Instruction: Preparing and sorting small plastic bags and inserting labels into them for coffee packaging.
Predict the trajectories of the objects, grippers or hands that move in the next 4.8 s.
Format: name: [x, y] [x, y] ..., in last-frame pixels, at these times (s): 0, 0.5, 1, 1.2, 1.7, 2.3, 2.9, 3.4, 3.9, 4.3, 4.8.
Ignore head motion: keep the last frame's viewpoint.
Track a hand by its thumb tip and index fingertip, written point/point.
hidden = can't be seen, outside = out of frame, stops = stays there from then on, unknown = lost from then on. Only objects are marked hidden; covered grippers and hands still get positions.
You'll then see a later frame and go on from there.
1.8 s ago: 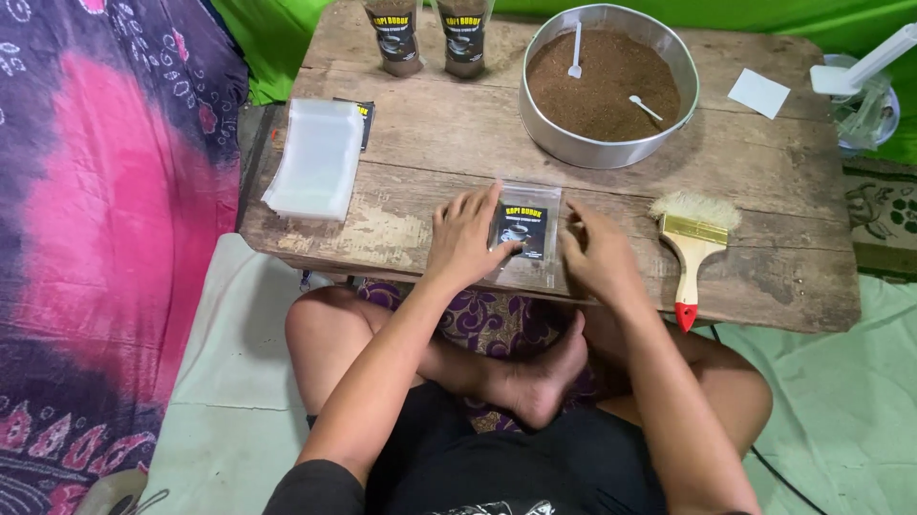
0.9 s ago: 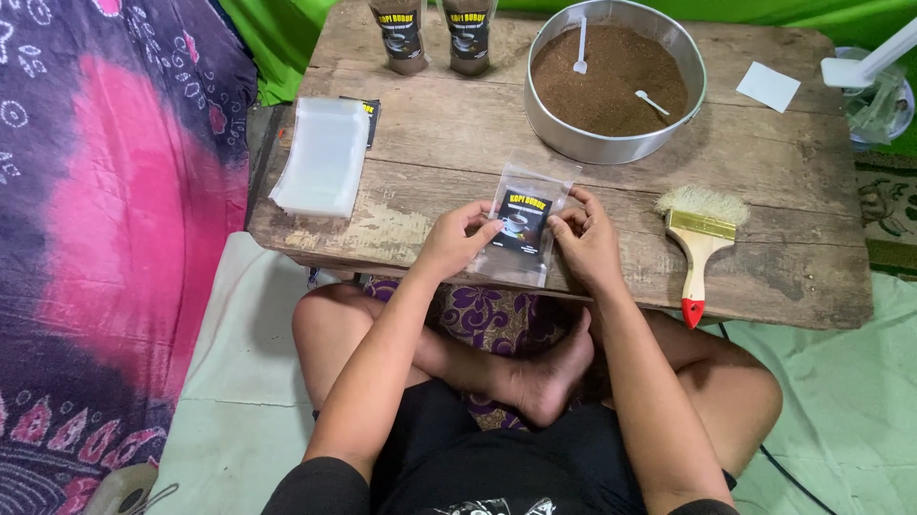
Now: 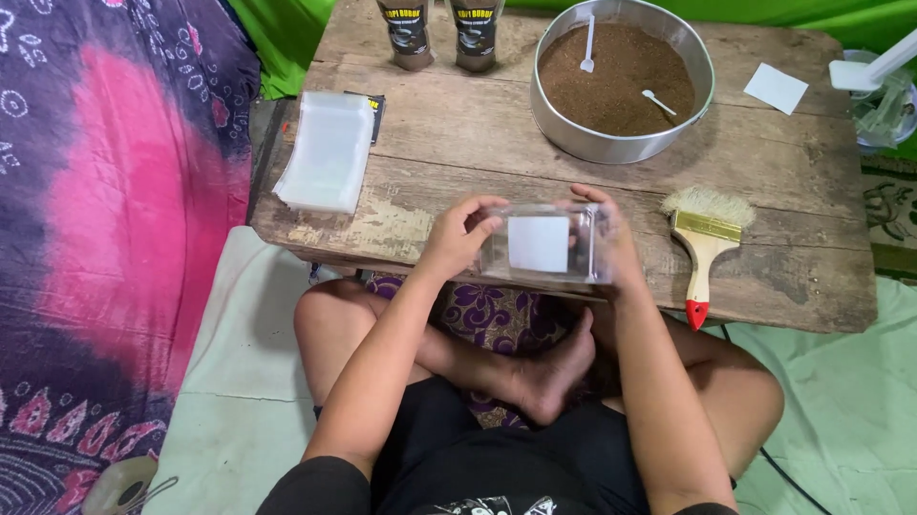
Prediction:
clear zip pouch with black coffee label: [540, 243] [531, 221] [534, 215] [531, 211] [523, 206] [523, 209] [538, 228] [535, 227] [536, 212] [573, 298] [566, 272]
wide paintbrush with red-tipped handle: [705, 240] [705, 240] [705, 240] [705, 240] [705, 240] [705, 240] [705, 240] [715, 244] [804, 219] stops
left hand: [501, 221]/[507, 203] [480, 210]/[484, 198] [473, 206]/[482, 191] [452, 199]/[474, 204] [509, 237]/[517, 204] [505, 230]/[513, 193] [494, 216]/[493, 184] [492, 224]/[488, 204] [492, 224]/[486, 217] [573, 353]/[571, 351] [579, 330]/[569, 316]
right hand: [577, 219]/[578, 187] [581, 213]/[583, 193] [589, 210]/[592, 197] [581, 210]/[579, 217] [518, 243]/[525, 204] [530, 258]/[526, 220] [541, 257]/[534, 243] [694, 284]/[748, 254] [797, 267]/[826, 240] [572, 372]/[573, 347] [570, 332]/[575, 316]

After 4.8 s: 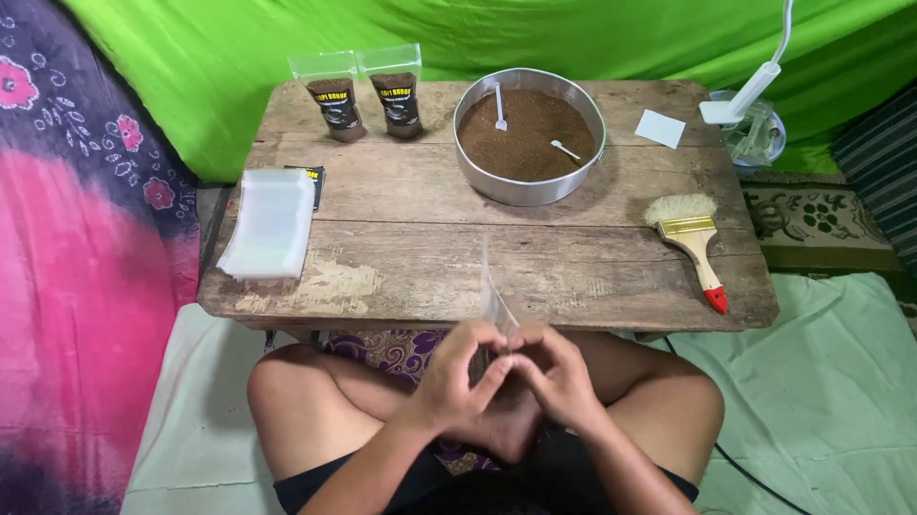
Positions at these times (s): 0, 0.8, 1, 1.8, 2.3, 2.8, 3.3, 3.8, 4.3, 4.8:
clear zip pouch with black coffee label: [496, 308] [477, 209] [474, 205] [475, 206] [474, 207] [468, 204] [458, 208] stops
left hand: [512, 359]/[501, 348] [485, 237]/[477, 227] [486, 239]/[478, 228] [483, 236]/[485, 231] [485, 237]/[476, 230] [489, 241]/[482, 241] stops
right hand: [509, 363]/[512, 348] [488, 243]/[488, 236] [486, 242]/[487, 237] [484, 243]/[492, 228] [491, 245]/[482, 241] stops

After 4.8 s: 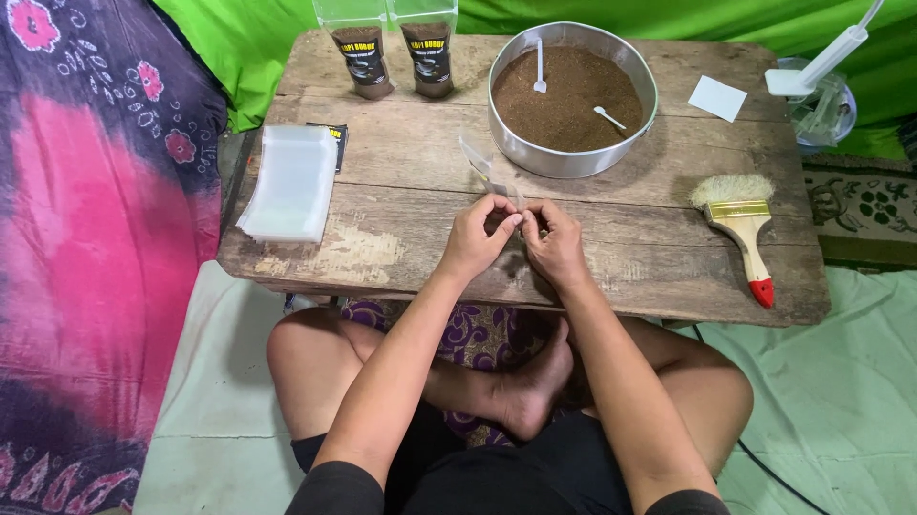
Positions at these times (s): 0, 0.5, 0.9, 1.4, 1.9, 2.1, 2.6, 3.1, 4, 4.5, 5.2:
clear zip pouch with black coffee label: [493, 180] [492, 180] [492, 179] [491, 179] [482, 178] [481, 178] [486, 184] [487, 186] [495, 184] [488, 189] [528, 223]
left hand: [522, 218]/[517, 212] [517, 214]/[515, 209] [519, 216]/[516, 211] [510, 212]/[513, 212] [505, 222]/[503, 220] [514, 220]/[507, 224] [502, 216]/[501, 221] [510, 214]/[513, 207] [519, 220]/[514, 227] [523, 227]/[513, 232] [520, 211]/[528, 195]
right hand: [528, 212]/[519, 213] [528, 212]/[519, 211] [527, 212]/[520, 212] [519, 217]/[518, 212] [513, 222]/[510, 218] [516, 218]/[512, 218] [524, 215]/[521, 217] [527, 207]/[521, 210] [526, 211]/[522, 203] [527, 213]/[521, 205] [546, 207]/[559, 199]

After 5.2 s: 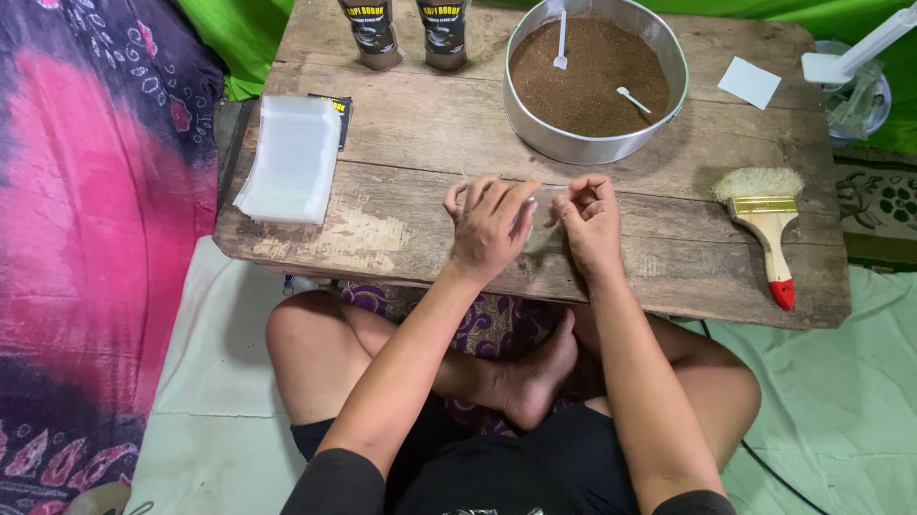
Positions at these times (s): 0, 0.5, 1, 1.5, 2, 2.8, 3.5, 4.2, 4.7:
clear zip pouch with black coffee label: [540, 212] [533, 260] [543, 269] [545, 282] [538, 294] [550, 360] [550, 319] [531, 355] [523, 355]
left hand: [533, 200]/[542, 183] [541, 242]/[539, 241] [538, 256]/[540, 261] [543, 263]/[544, 264] [535, 286]/[539, 281] [542, 367]/[585, 303] [559, 331]/[562, 275] [543, 312]/[540, 318] [532, 306]/[528, 313]
right hand: [559, 195]/[574, 186] [556, 242]/[560, 236] [558, 263]/[560, 255] [552, 265]/[559, 262] [555, 279]/[552, 287] [575, 321]/[567, 327] [572, 316]/[578, 312] [561, 319]/[555, 310] [561, 324]/[551, 316]

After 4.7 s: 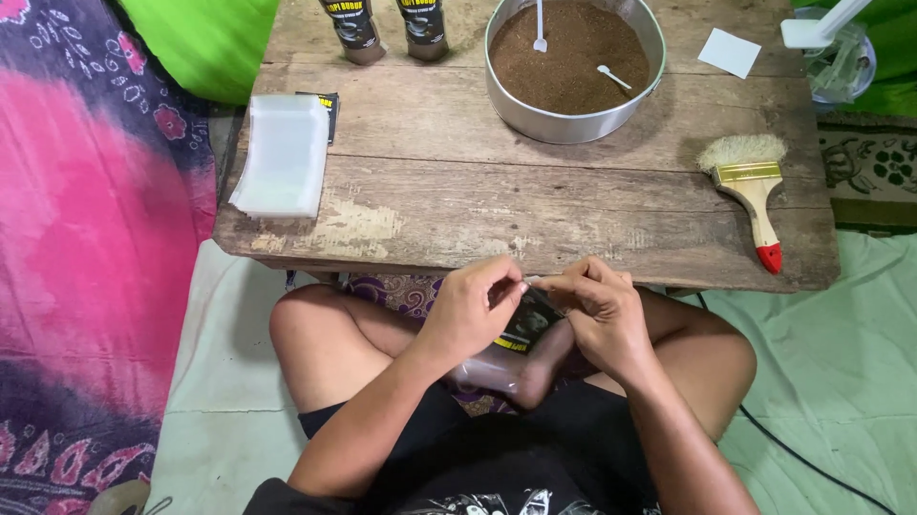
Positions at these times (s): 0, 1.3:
left hand: [520, 283]/[517, 290] [493, 257]/[492, 261]
right hand: [552, 301]/[542, 293] [562, 318]/[577, 272]

